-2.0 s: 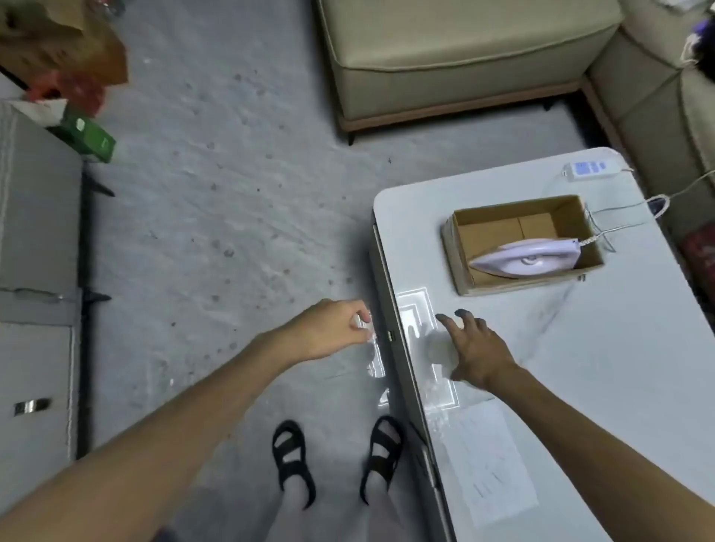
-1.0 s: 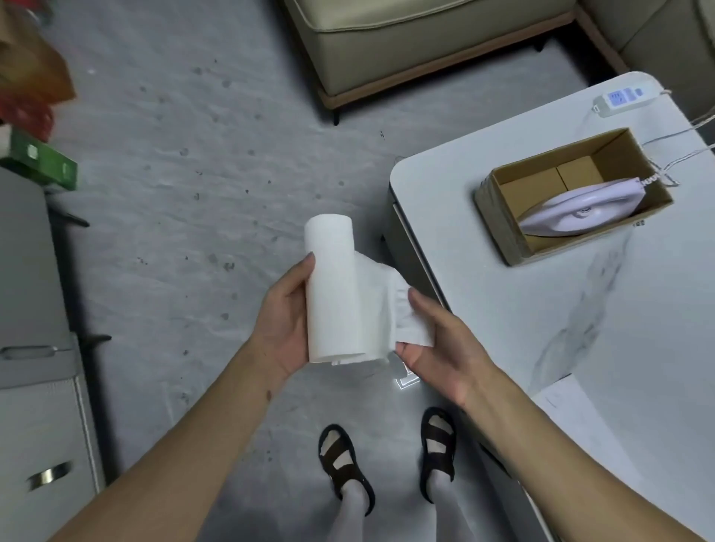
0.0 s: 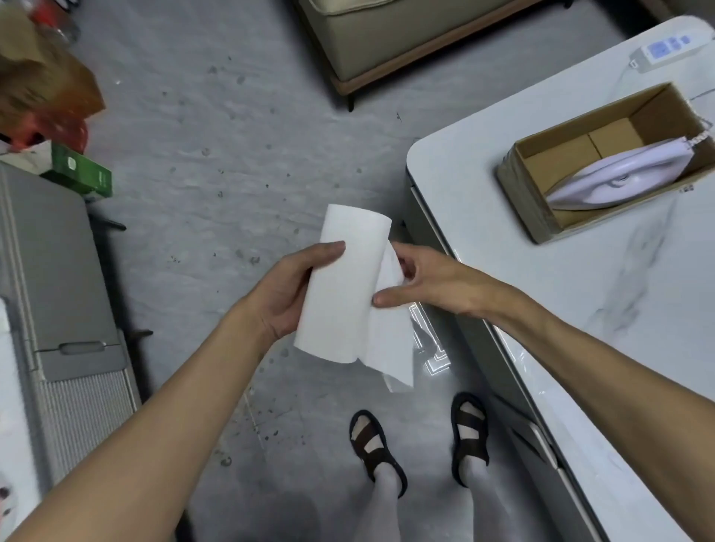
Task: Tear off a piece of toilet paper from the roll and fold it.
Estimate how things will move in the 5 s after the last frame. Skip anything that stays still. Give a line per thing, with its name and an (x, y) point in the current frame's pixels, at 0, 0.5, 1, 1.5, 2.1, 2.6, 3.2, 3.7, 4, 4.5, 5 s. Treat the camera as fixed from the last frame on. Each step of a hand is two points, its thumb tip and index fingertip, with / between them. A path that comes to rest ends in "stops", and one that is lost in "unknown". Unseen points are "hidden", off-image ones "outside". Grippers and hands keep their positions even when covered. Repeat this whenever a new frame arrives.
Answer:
white toilet paper roll: (342, 284) (335, 289) (306, 303) (333, 320) (302, 310) (318, 309) (308, 304) (228, 260) (140, 255) (64, 249) (212, 138)
white toilet paper sheet: (390, 324) (397, 306) (399, 314) (383, 341) (408, 324) (368, 336) (383, 317) (398, 328) (363, 344) (297, 391) (503, 395)
left hand: (354, 254)/(374, 256) (361, 267)/(369, 262) (323, 279)/(340, 282) (333, 272)/(355, 289) (309, 299)/(328, 293) (336, 310)/(351, 277) (304, 255)/(336, 271) (254, 220)/(283, 233) (175, 211)/(249, 196) (146, 228)/(196, 194) (267, 63)/(220, 105)
right hand: (372, 304)/(361, 270) (388, 271)/(373, 283) (403, 304)/(403, 259) (353, 294)/(359, 302) (429, 297)/(429, 298) (336, 305)/(337, 270) (387, 265)/(400, 271) (416, 296)/(439, 316) (400, 340)/(366, 268) (262, 337)/(261, 364) (562, 337)/(591, 363)

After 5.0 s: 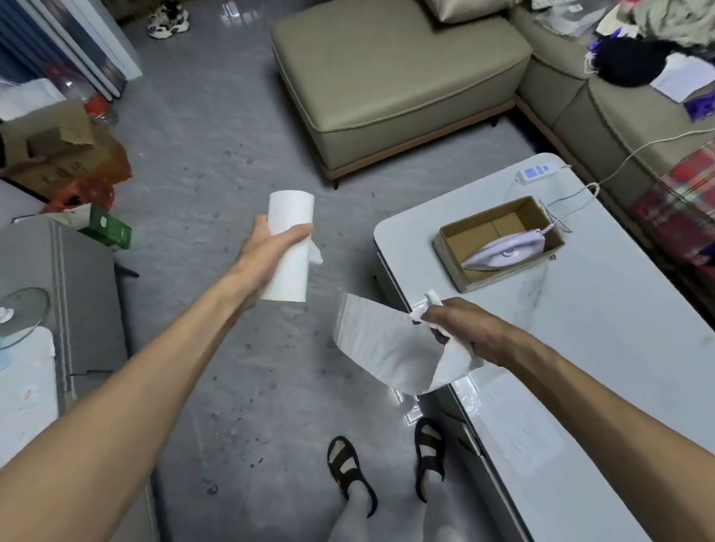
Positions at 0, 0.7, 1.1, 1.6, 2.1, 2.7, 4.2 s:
white toilet paper roll: (288, 246) (473, 309) (472, 321) stops
white toilet paper sheet: (397, 346) (475, 382) (496, 366) (461, 318) (196, 307) (117, 325) (75, 265)
left hand: (313, 227)/(286, 229) (485, 321)/(470, 300) (481, 335)/(467, 314) (451, 361)/(452, 350) (96, 182)/(125, 184) (7, 285)/(42, 277) outside
right hand: (416, 321)/(429, 333) (499, 362)/(506, 367) (508, 336)/(507, 339) (459, 270)/(456, 271) (211, 287)/(220, 306) (110, 265)/(122, 274) (93, 206)/(59, 161)

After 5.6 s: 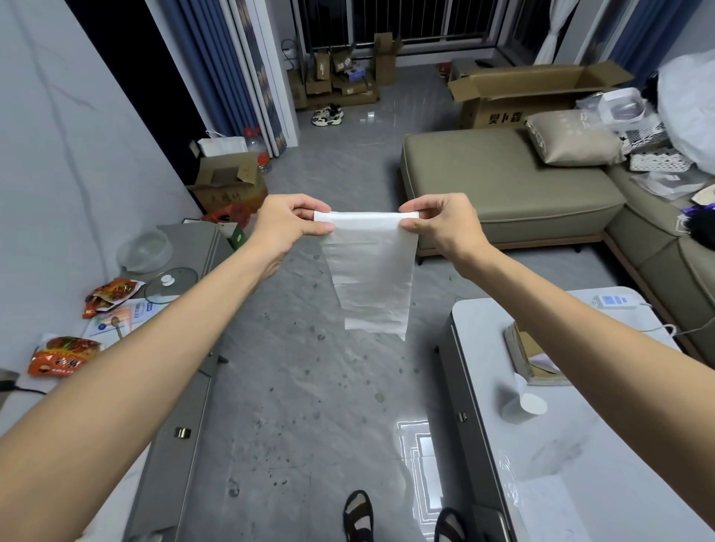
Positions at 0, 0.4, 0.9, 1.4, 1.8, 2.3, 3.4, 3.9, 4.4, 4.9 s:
white toilet paper sheet: (369, 268) (364, 264) (356, 232) (367, 308) (355, 282) (363, 283) (341, 268) (322, 263) (361, 182) (353, 153)
left hand: (333, 232)/(328, 212) (328, 211)/(329, 206) (318, 162)/(325, 169) (335, 267)/(342, 271) (325, 261)/(314, 241) (328, 261)/(327, 245) (318, 263)/(319, 257) (308, 254)/(307, 246) (312, 186)/(310, 183) (313, 146)/(311, 147)
right hand: (398, 224)/(401, 210) (402, 214)/(403, 210) (384, 228)/(380, 215) (389, 255)/(383, 268) (386, 268)/(388, 243) (389, 268)/(391, 245) (361, 222)/(351, 233) (335, 240)/(331, 244) (374, 173)/(368, 171) (360, 135)/(358, 137)

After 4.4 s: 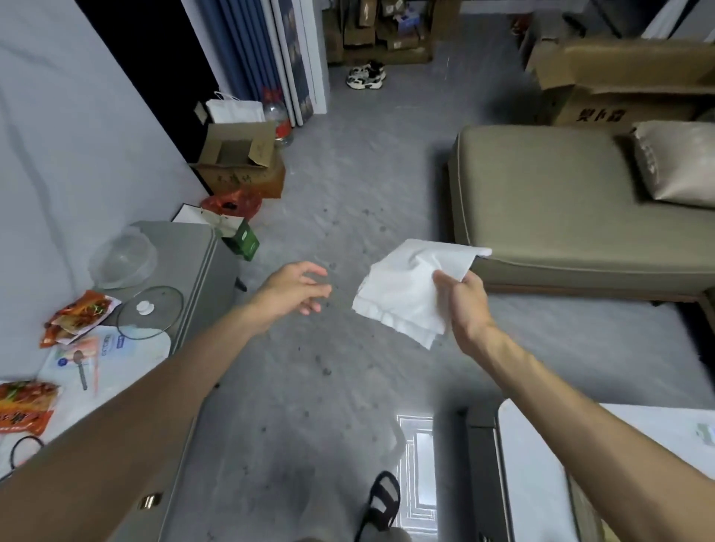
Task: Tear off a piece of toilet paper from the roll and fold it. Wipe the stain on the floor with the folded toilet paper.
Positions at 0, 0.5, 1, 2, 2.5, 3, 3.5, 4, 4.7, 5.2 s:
white toilet paper sheet: (411, 288) (400, 189) (405, 127) (397, 207) (409, 211) (384, 205) (382, 207) (390, 210) (396, 213) (360, 226)
left hand: (330, 289)/(328, 275) (341, 171)/(339, 170) (363, 113)/(362, 113) (364, 224)/(363, 219) (364, 221)/(363, 215) (358, 217)/(358, 217) (356, 222)/(354, 221) (357, 225)/(354, 220) (361, 225)/(357, 218) (340, 215)/(339, 213)
right hand: (436, 278)/(426, 270) (413, 160)/(409, 163) (419, 121)/(414, 117) (386, 210)/(392, 209) (407, 210)/(413, 209) (368, 206)/(366, 206) (377, 205)/(381, 203) (386, 209)/(389, 208) (394, 212)/(398, 211) (359, 227)/(353, 223)

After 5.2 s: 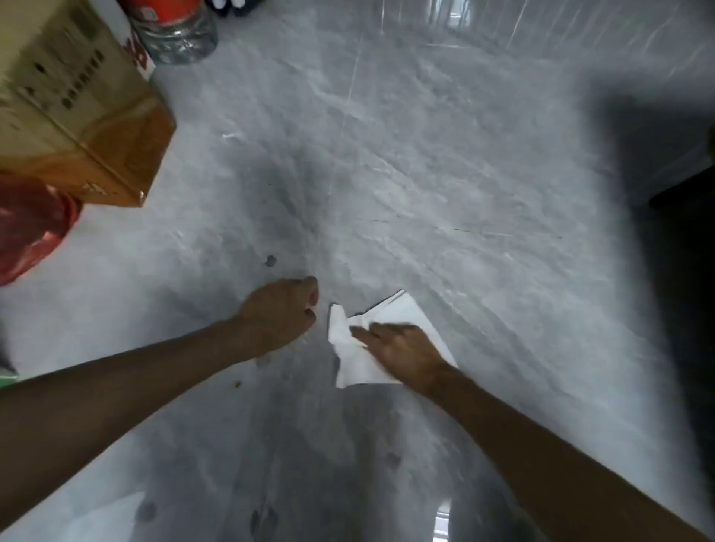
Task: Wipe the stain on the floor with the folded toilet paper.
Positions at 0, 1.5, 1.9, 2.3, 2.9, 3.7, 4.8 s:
white toilet paper sheet: (385, 341) (248, 246) (371, 281) (187, 439) (342, 319) (129, 384) (212, 495)
left hand: (312, 310)/(310, 300) (143, 348)/(134, 347) (181, 348)/(178, 346) (115, 396)/(108, 395) (152, 383)/(150, 383) (131, 458)/(63, 430) (89, 442)/(67, 431)
right hand: (381, 341)/(364, 324) (231, 257)/(231, 252) (356, 283)/(353, 266) (192, 440)/(168, 440) (314, 331)/(316, 308) (139, 383)/(117, 378) (191, 512)/(207, 469)

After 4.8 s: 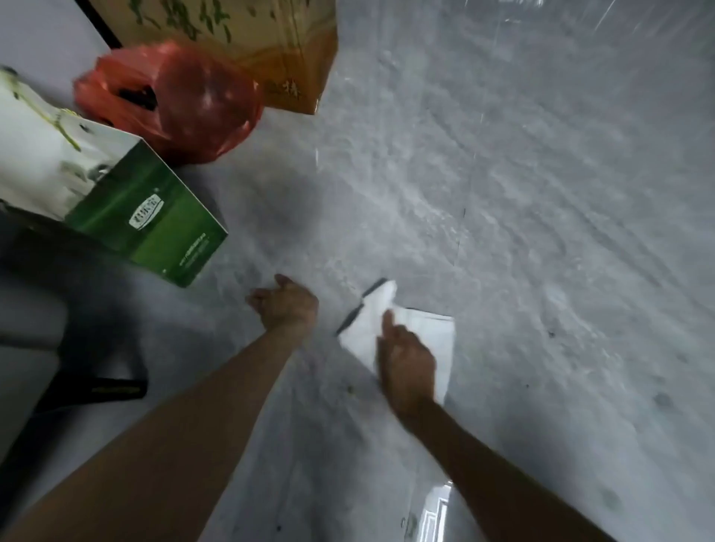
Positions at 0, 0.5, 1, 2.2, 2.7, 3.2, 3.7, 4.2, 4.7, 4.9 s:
white toilet paper sheet: (400, 339) (637, 338) outside outside outside (709, 536) (477, 447) (365, 477) (637, 492) (454, 468)
left hand: (293, 289)/(268, 282) (466, 323)/(461, 280) (495, 321)/(478, 303) (552, 343)/(559, 307) (517, 365)/(518, 327) (508, 364)/(520, 328) (412, 389)/(411, 359) (281, 451)/(277, 416) (309, 451)/(283, 422) (303, 459)/(283, 425)
right hand: (386, 346)/(392, 321) (605, 327)/(620, 313) outside outside outside outside/(695, 503) (489, 470)/(473, 429) (358, 495)/(339, 458) (579, 488)/(606, 457) (435, 485)/(421, 450)

